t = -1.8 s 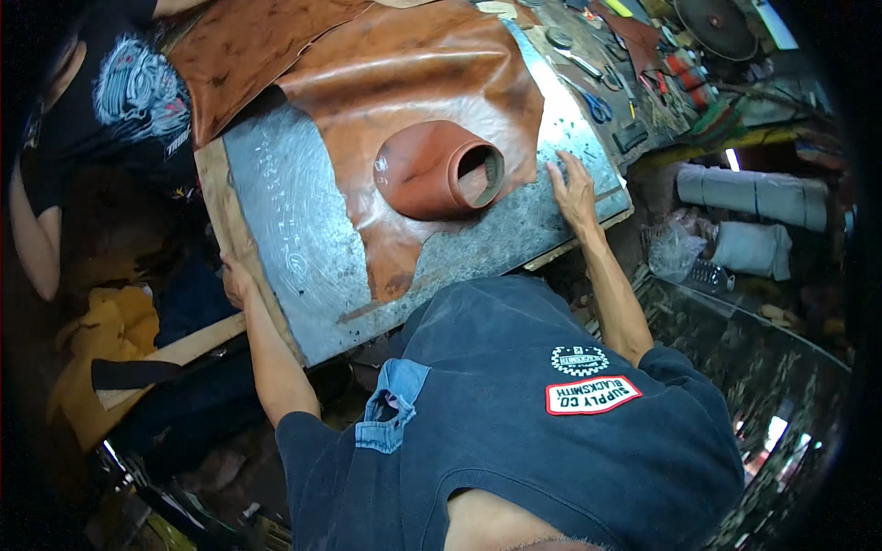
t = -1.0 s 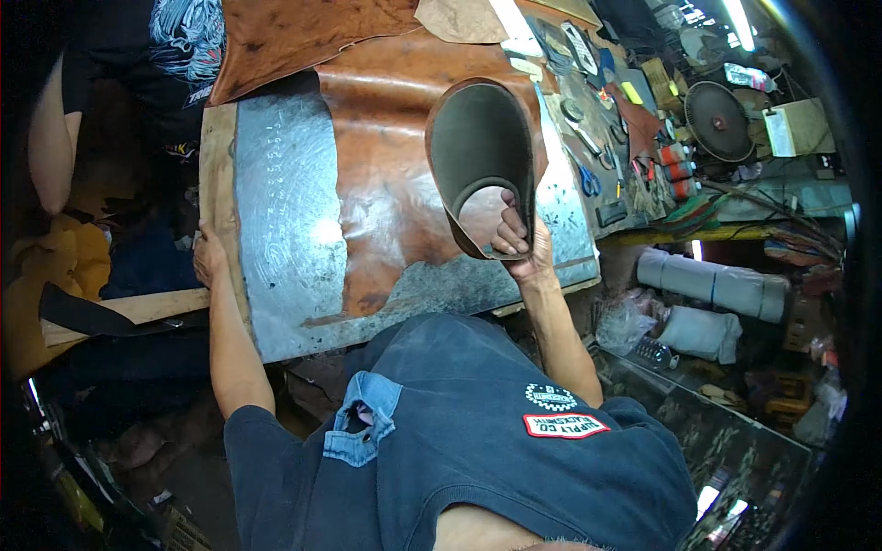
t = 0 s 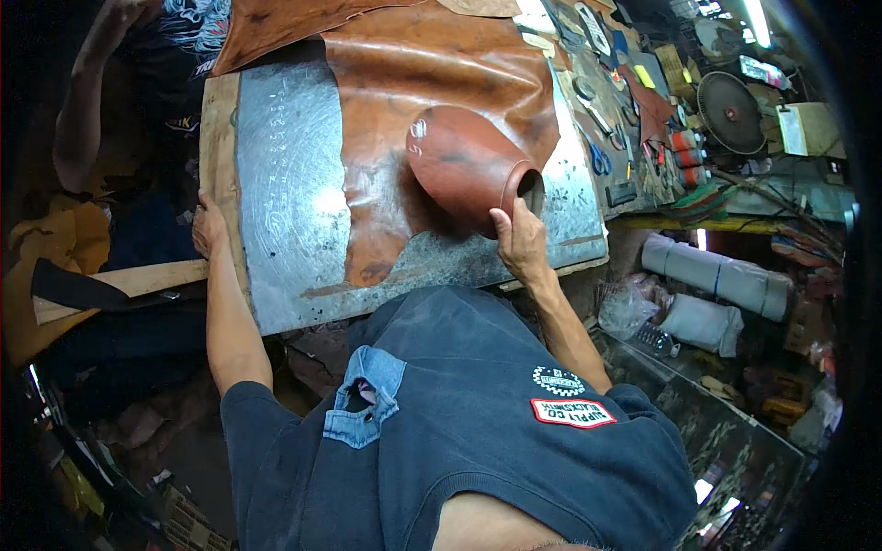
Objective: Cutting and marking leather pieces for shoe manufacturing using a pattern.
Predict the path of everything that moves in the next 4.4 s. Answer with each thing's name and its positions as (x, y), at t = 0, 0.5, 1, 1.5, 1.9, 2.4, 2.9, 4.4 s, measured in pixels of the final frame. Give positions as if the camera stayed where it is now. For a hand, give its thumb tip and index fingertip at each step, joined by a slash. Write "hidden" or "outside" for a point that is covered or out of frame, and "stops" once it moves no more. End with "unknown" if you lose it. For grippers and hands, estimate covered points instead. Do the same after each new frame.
reddish-brown tubular leather piece: (471, 169) (462, 196) stops
left hand: (202, 189)/(206, 209) (201, 189)/(205, 212) (198, 189)/(202, 215) (192, 195)/(194, 226) (191, 191)/(193, 227) (196, 193)/(200, 224) (199, 192)/(205, 225) (204, 191)/(211, 214)
right hand: (490, 209)/(504, 207) (539, 196)/(541, 191) (556, 201)/(572, 191) (554, 204)/(571, 193) (553, 203)/(569, 191) (556, 204)/(573, 192) (558, 204)/(574, 192) (561, 198)/(577, 189)

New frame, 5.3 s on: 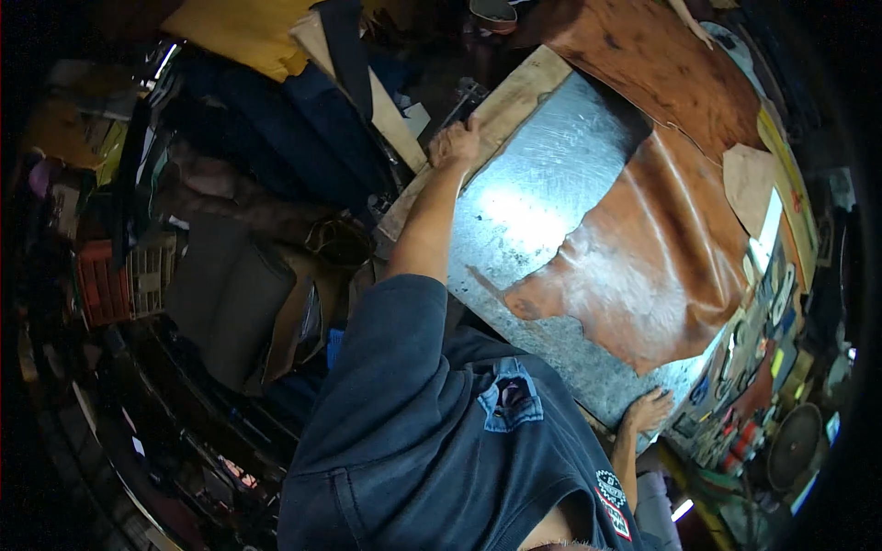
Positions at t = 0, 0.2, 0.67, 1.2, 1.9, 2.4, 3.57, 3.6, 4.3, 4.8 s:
left hand: (474, 115)/(460, 132) (474, 115)/(460, 132) (471, 115)/(456, 131) (481, 75)/(452, 51) (489, 121)/(463, 103) (469, 116)/(444, 137) (469, 118)/(449, 136) (469, 118)/(449, 135) (472, 116)/(452, 135) (479, 114)/(465, 131)
right hand: (659, 387)/(672, 391) (659, 388)/(672, 392) (655, 389)/(668, 393) (654, 388)/(667, 390) (660, 410)/(671, 414) (662, 412)/(665, 418) (665, 413)/(668, 418) (665, 413)/(668, 418) (666, 413)/(668, 418) (680, 398)/(683, 401)

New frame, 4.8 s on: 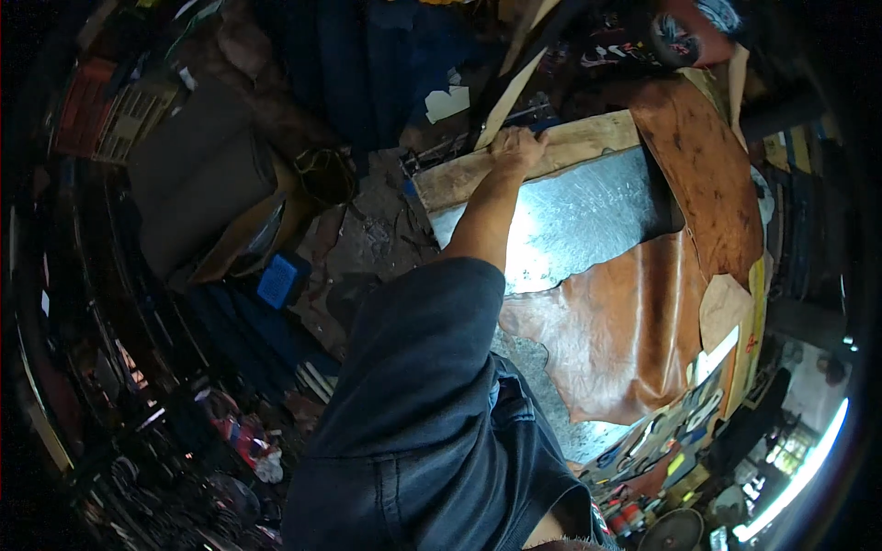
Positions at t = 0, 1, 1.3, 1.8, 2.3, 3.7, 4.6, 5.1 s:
left hand: (549, 133)/(524, 138) (551, 133)/(526, 137) (547, 134)/(524, 146) (543, 132)/(513, 136) (540, 129)/(509, 133) (535, 121)/(497, 124) (534, 123)/(504, 131) (535, 126)/(506, 135)
right hand: (588, 456)/(587, 461) (590, 456)/(589, 461) (580, 463)/(579, 467) (573, 464)/(571, 469) stops

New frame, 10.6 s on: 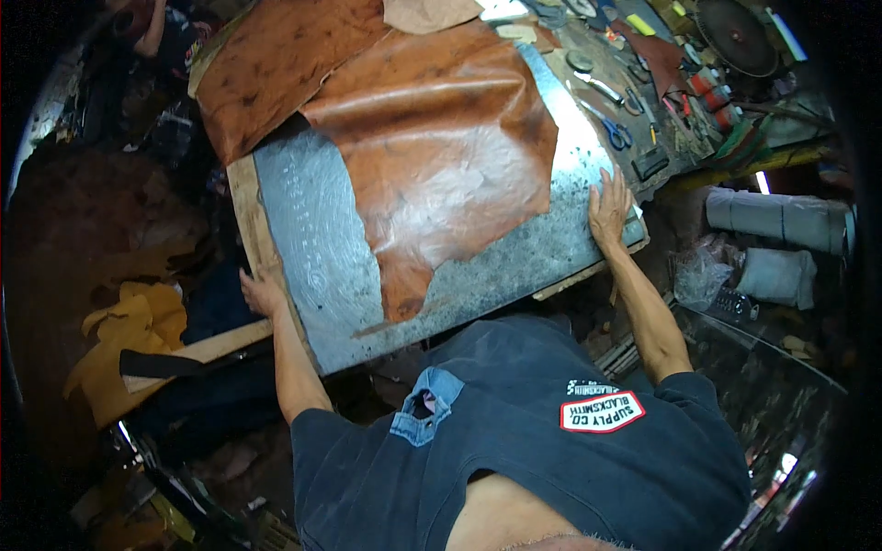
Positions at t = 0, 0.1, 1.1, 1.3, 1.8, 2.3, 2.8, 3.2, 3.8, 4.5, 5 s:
glossy brown leather hide: (441, 152) (441, 152) (456, 176) (455, 184) (463, 188) (454, 168) (445, 125) (447, 136) (453, 145) (428, 128) (428, 128)
left hand: (256, 261)/(246, 268) (271, 241)/(252, 240) (345, 164)/(338, 179) (349, 175)/(336, 193) (381, 211)/(378, 219) (331, 139)/(333, 140) (320, 115)/(305, 109) (406, 229)/(391, 219) (430, 218)/(412, 201) (478, 236)/(464, 211) (491, 168)/(467, 144)
right hand: (593, 186)/(606, 166) (571, 187)/(584, 165) (568, 173)/(566, 183) (562, 181)/(567, 193) (560, 166)/(562, 177) (501, 51)/(493, 52) (507, 7)/(516, 5) (483, 211)/(473, 181) (484, 209)/(473, 186) (465, 200)/(460, 170) (499, 139)/(501, 115)

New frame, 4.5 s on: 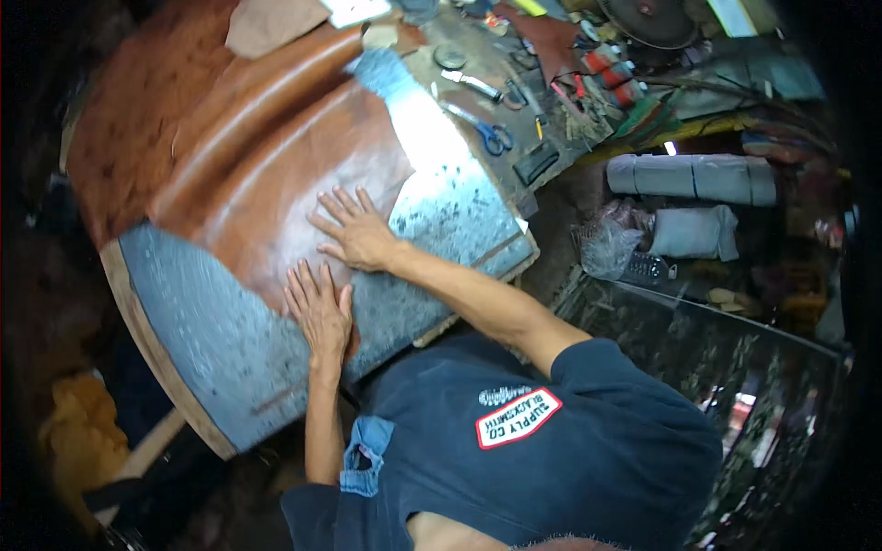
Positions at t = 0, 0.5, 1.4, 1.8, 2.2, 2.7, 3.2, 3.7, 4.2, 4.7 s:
tan cardboard pattern with writing: hidden outside outside outside (402, 90) (402, 160) (402, 160) (408, 174) (409, 161) (395, 177)
metal cutting knife with dark handle: (474, 84) (474, 84) (474, 84) (474, 84) (474, 84) (465, 80) (472, 87) (467, 110) (461, 139) (454, 175)
left hand: (344, 288)/(324, 265) (349, 205)/(320, 182) (374, 185)/(342, 161) (372, 187)/(342, 163) (354, 178)/(335, 161) (356, 173)/(334, 155) (388, 176)/(348, 154) (345, 289)/(305, 273) (347, 325)/(296, 302) (335, 345)/(322, 329)
right hand: (324, 251)/(314, 216) (355, 169)/(356, 140) (410, 3)/outside outside (432, 78)/(418, 71) (470, 92)/(470, 84) (462, 98)/(460, 82) (412, 201)/(420, 153) (408, 185)/(430, 149) (411, 166)/(418, 162)

